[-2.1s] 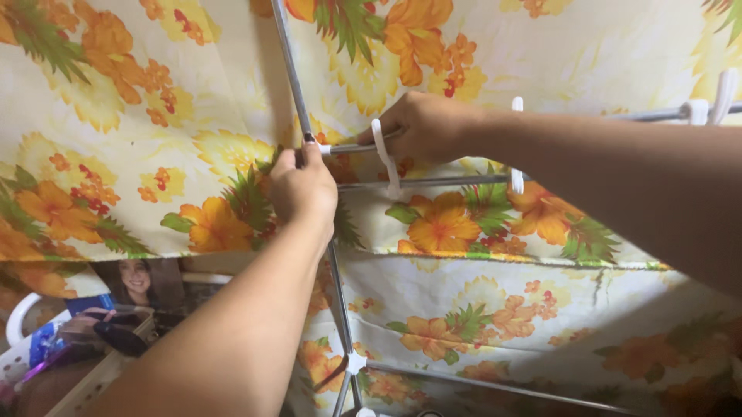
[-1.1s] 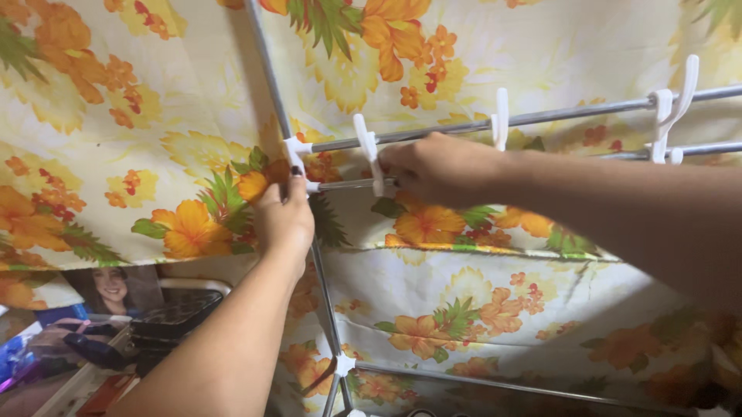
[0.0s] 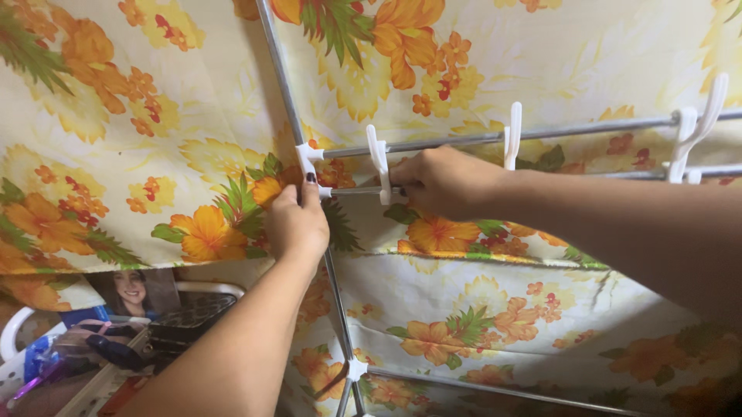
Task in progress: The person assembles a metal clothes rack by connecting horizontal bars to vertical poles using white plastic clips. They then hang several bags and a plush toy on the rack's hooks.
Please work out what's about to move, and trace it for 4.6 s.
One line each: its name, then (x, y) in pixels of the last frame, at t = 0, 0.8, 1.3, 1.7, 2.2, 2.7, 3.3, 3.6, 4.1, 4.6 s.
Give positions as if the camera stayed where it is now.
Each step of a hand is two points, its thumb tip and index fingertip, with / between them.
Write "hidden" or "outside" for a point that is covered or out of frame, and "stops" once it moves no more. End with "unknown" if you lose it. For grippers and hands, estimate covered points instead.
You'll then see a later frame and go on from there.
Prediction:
metal clothes rack with white hooks: (586, 127) (581, 156) (630, 155) (572, 160) (573, 153) (562, 153) stops
left hand: (310, 179)/(310, 202) (338, 198)/(308, 187) (663, 179)/(673, 110) outside outside outside outside outside outside outside
right hand: (405, 192)/(377, 187) (400, 198)/(384, 192) (704, 130)/(683, 115) outside outside outside outside outside outside outside

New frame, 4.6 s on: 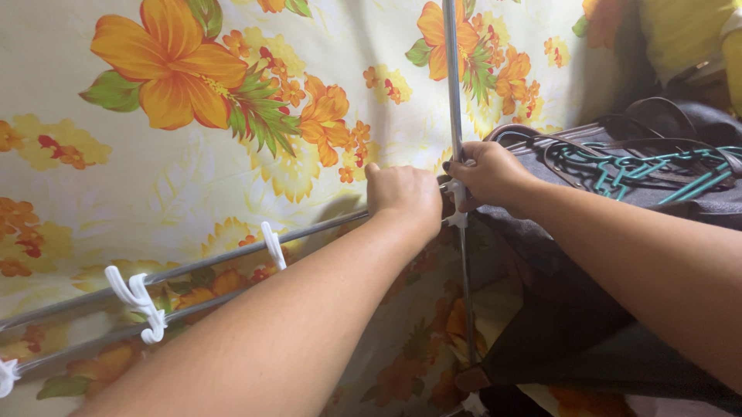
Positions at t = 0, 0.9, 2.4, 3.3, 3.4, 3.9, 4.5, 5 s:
left hand: (418, 204)/(419, 199) (417, 219)/(414, 203) (364, 216)/(363, 226) (366, 210)/(366, 206) (365, 208)/(365, 194) (419, 252)/(388, 255) (412, 241)/(389, 237) (414, 239)/(393, 238)
right hand: (447, 167)/(445, 171) (449, 169)/(446, 175) (450, 164)/(449, 188) (440, 152)/(453, 184) (456, 171)/(468, 192) (457, 229)/(448, 226) (450, 228)/(446, 231) (449, 229)/(446, 233)

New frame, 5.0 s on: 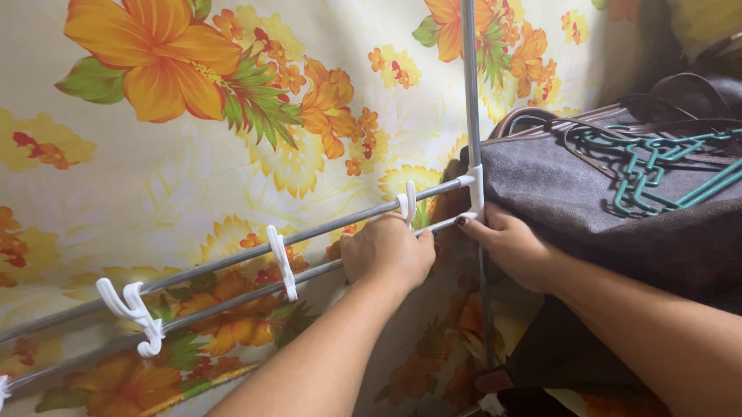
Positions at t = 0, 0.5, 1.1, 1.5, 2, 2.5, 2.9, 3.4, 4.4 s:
left hand: (427, 234)/(404, 233) (428, 233)/(407, 229) (427, 236)/(402, 232) (430, 235)/(407, 234) (429, 235)/(405, 232) (429, 235)/(404, 230) (429, 235)/(404, 232) (439, 239)/(409, 214) (460, 228)/(459, 224)
right hand: (463, 222)/(460, 227) (489, 195)/(468, 216) (468, 210)/(458, 219) (466, 204)/(462, 217) (463, 204)/(462, 214) (456, 199)/(459, 215) (453, 201)/(453, 209) (454, 197)/(454, 208) (469, 200)/(452, 211)

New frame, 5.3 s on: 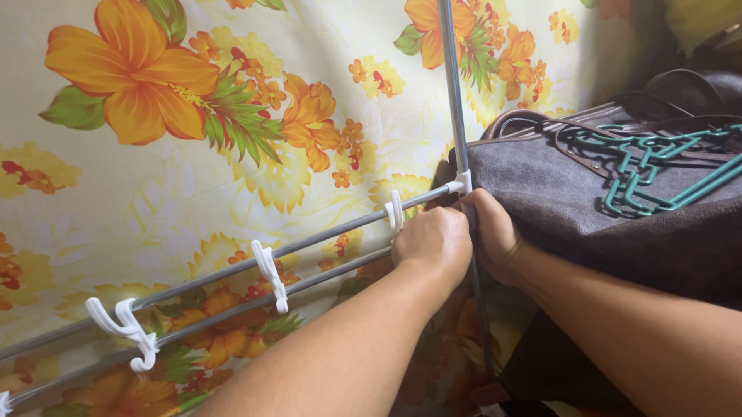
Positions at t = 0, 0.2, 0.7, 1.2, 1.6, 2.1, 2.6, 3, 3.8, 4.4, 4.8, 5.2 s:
metal clothes rack with white hooks: (201, 281) (204, 281) (203, 282) (216, 274) (215, 275) (213, 278) (215, 278) (217, 273) (206, 280) (208, 277) (203, 281) (200, 280)
left hand: (448, 233)/(452, 236) (452, 232)/(456, 235) (396, 260)/(382, 249) (413, 235)/(398, 232) (405, 241)/(395, 236) (409, 238)/(393, 236) (409, 239)/(394, 234) (416, 239)/(395, 239) (434, 230)/(439, 228) (428, 225)/(438, 224) (427, 225)/(435, 225) (433, 225)/(438, 233)
right hand: (464, 198)/(447, 213) (462, 200)/(442, 215) (456, 204)/(452, 213) (450, 201)/(449, 218) (449, 203)/(445, 216) (448, 205)/(447, 214) (449, 207)/(447, 215) (448, 201)/(443, 214) (454, 204)/(440, 227) (453, 204)/(438, 225) (448, 207)/(433, 225) (447, 207)/(435, 223)

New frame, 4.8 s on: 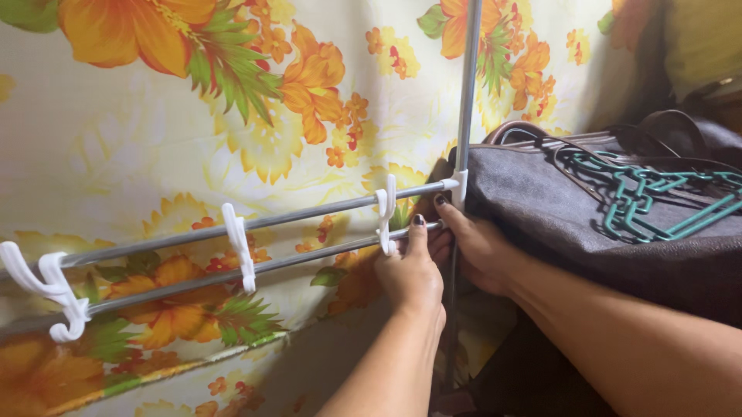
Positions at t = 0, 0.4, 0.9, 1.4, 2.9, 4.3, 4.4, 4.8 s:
metal clothes rack with white hooks: (156, 244) (152, 243) (153, 246) (175, 244) (197, 230) (154, 245) (157, 241) (150, 248)
left hand: (418, 219)/(425, 220) (424, 220)/(426, 230) (423, 228)/(422, 230) (187, 311)/(206, 319) outside (392, 237)/(364, 252) (396, 233)/(374, 249) (395, 233)/(373, 255)
right hand: (441, 204)/(422, 221) (440, 204)/(425, 218) (440, 213)/(423, 225) (449, 195)/(424, 202) (457, 166)/(463, 188) (453, 163)/(437, 207) (449, 165)/(438, 201) (450, 157)/(417, 206)

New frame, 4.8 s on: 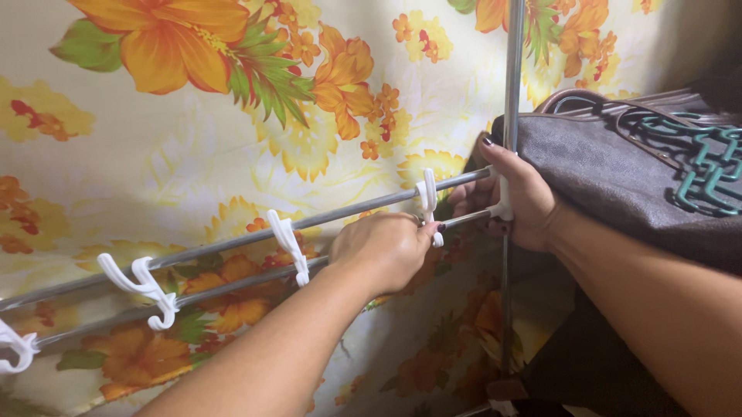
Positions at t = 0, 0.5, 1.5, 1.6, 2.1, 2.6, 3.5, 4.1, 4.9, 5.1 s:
metal clothes rack with white hooks: (217, 248) (216, 243) (345, 207) stops
bunch of teal plastic hangers: (713, 168) (713, 168) (725, 194) outside outside outside outside outside hidden hidden
brown checkered tote bag: (655, 203) (655, 203) (655, 203) (655, 203) (719, 215) (700, 218) (670, 212) (721, 199) (129, 321) outside
left hand: (434, 225)/(414, 246) (427, 223)/(412, 239) (682, 215)/(622, 148) (696, 198)/(652, 150) (717, 145)/(701, 125) outside (681, 122)/(671, 114) outside/(708, 14) unknown
right hand: (490, 142)/(458, 195) (477, 150)/(463, 178) (686, 182)/(683, 186) (736, 182)/(711, 190) outside outside outside outside unknown

